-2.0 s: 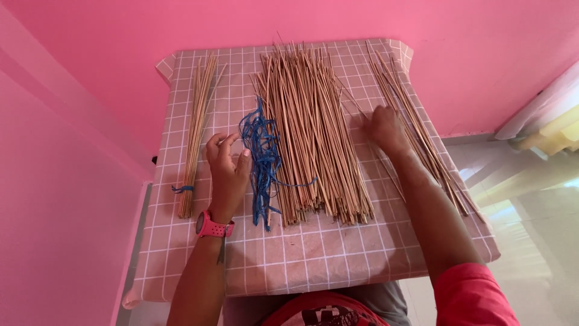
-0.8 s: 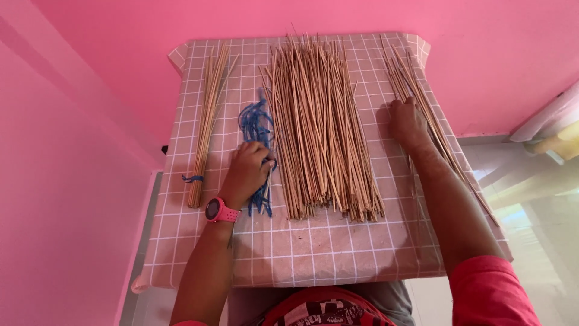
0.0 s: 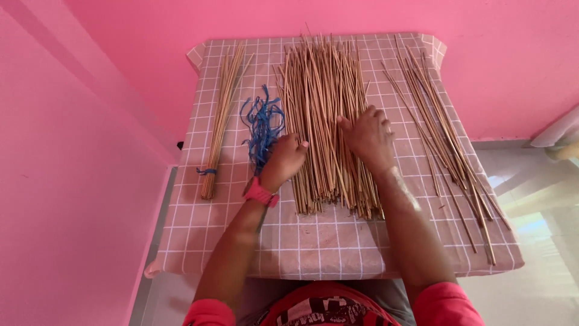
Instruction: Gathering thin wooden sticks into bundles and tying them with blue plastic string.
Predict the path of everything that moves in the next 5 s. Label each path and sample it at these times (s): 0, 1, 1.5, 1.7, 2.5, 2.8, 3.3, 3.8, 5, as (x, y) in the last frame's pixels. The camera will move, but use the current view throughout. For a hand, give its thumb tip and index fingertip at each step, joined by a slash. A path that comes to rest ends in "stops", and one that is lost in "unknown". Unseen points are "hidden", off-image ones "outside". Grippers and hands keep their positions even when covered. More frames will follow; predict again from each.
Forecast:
large pile of thin wooden sticks: (329, 127) (323, 124) (332, 125) (334, 122) (334, 124) (342, 125) (340, 131) stops
handful of thin wooden sticks: hidden hidden hidden hidden (300, 129) (303, 121) (316, 117) (380, 107) (336, 115)
left hand: (308, 141)/(301, 139) (309, 131)/(312, 133) (325, 134)/(317, 114) (320, 125)/(310, 117) (307, 135)/(304, 138) (305, 124)/(301, 119) (330, 124)/(323, 111) (371, 179)/(370, 169) (322, 124)/(323, 119)
right hand: (337, 118)/(369, 115) (336, 120)/(334, 126) (354, 127)/(351, 127) (364, 117)/(363, 124) (361, 128)/(363, 139) (358, 129)/(362, 133) (340, 117)/(335, 107) (367, 94)/(368, 103) (323, 130)/(326, 141)

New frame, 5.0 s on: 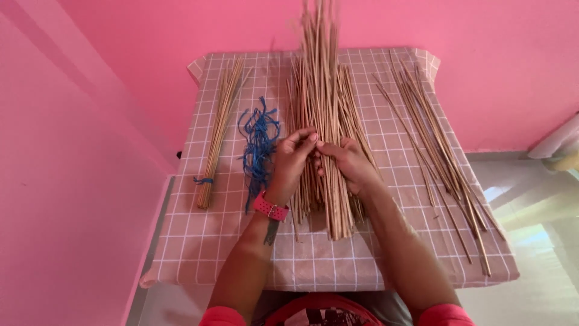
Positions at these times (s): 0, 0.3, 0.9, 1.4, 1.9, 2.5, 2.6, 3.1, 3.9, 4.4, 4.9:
handful of thin wooden sticks: (328, 127) (327, 132) (330, 133) (335, 133) (341, 135) (334, 136) (335, 136) (347, 133) (332, 139) (340, 138) (337, 141)
small bunch of thin wooden sticks: hidden hidden (303, 127) (307, 127) (305, 136) (310, 133) (306, 132) (281, 136) (310, 139) (289, 133) (305, 137)
left hand: (315, 136)/(317, 131) (315, 137)/(315, 137) (306, 134)/(308, 136) (306, 136)/(305, 136) (302, 137)/(300, 132) (317, 140)/(317, 139) (310, 134)/(311, 135) (285, 126)/(287, 126) (315, 141)/(313, 140) (292, 131)/(294, 134) (316, 140)/(319, 139)
right hand: (316, 141)/(319, 152) (313, 153)/(316, 155) (314, 154)/(319, 150) (311, 156)/(319, 148) (318, 150)/(326, 138) (315, 152)/(321, 145) (318, 148)/(323, 144) (331, 144)/(332, 140) (320, 153)/(325, 149) stops

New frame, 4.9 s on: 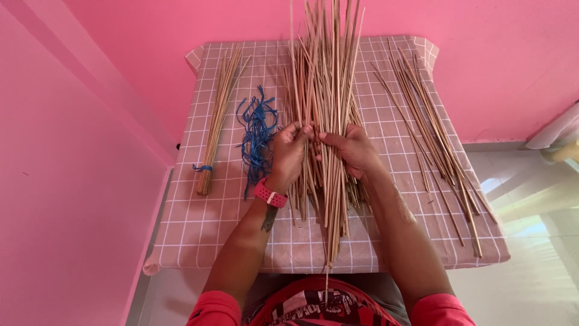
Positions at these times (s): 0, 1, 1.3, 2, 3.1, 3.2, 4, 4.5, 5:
handful of thin wooden sticks: (333, 127) (327, 132) (327, 133) (326, 134) (308, 141) (306, 139) (301, 141) stops
small bunch of thin wooden sticks: (301, 122) (282, 120) (283, 122) (292, 123) hidden hidden hidden hidden hidden
single thin wooden stick: hidden hidden hidden hidden hidden hidden (312, 183) (316, 183) (367, 188)
left hand: (313, 125)/(315, 124) (280, 119)/(288, 118) (296, 117)/(300, 118) (306, 123)/(306, 125) (316, 122)/(314, 124) (315, 115)/(313, 114) (303, 113)/(300, 115) (301, 112)/(299, 114) (299, 112)/(295, 113)
right hand: (319, 135)/(323, 133) (324, 139)/(325, 139) (323, 142)/(325, 141) (314, 139)/(317, 140) (306, 135)/(310, 135) (312, 134)/(313, 147) (308, 179)/(314, 182) (314, 180)/(314, 183) (367, 193)/(363, 194)

